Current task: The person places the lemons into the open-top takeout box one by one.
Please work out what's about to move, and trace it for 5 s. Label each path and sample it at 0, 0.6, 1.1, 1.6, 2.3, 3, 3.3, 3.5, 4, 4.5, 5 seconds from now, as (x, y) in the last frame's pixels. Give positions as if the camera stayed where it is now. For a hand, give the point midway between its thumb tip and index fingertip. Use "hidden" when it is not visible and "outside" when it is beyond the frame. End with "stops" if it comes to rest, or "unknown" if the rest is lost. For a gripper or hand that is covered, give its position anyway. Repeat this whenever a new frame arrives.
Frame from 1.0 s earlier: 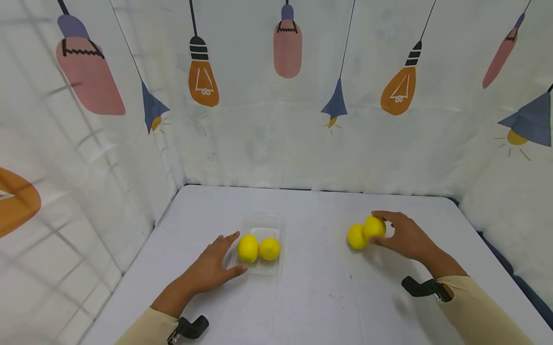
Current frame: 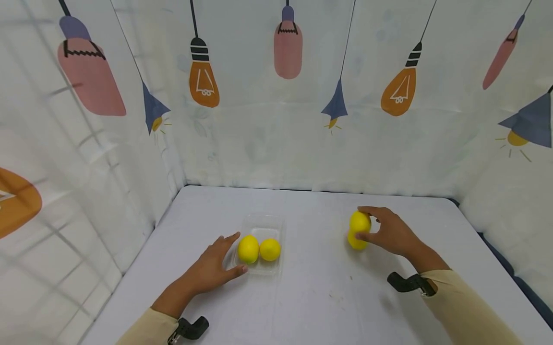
yellow lemon: (360, 223) (348, 221) (336, 219) (327, 219) (314, 218) (303, 221) (298, 221) (293, 221) (285, 222) (277, 224) (270, 225)
right hand: (351, 224) (338, 222) (326, 221) (316, 221) (302, 219) (292, 221) (286, 223) (282, 223) (273, 223) (265, 225) (257, 226)

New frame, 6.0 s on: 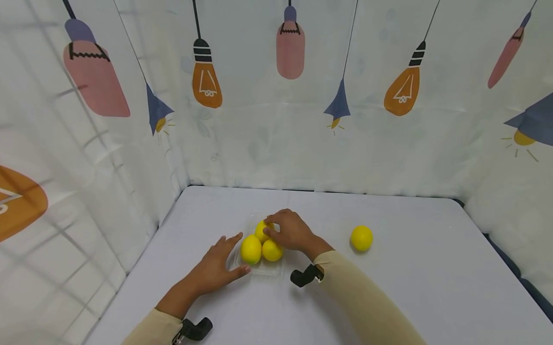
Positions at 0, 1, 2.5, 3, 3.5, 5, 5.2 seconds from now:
right hand: (254, 228) (278, 230) (328, 230) (343, 233) (352, 236) (349, 239) (348, 240)

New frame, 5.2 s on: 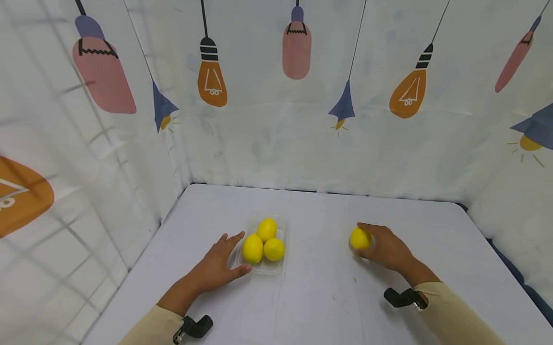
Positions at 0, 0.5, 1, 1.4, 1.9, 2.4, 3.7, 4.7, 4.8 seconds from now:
yellow lemon: (360, 240) (348, 235) (337, 230) (327, 227) hidden hidden (289, 224) (280, 226) (280, 226)
right hand: (350, 241) (339, 238) (327, 233) (317, 231) unknown

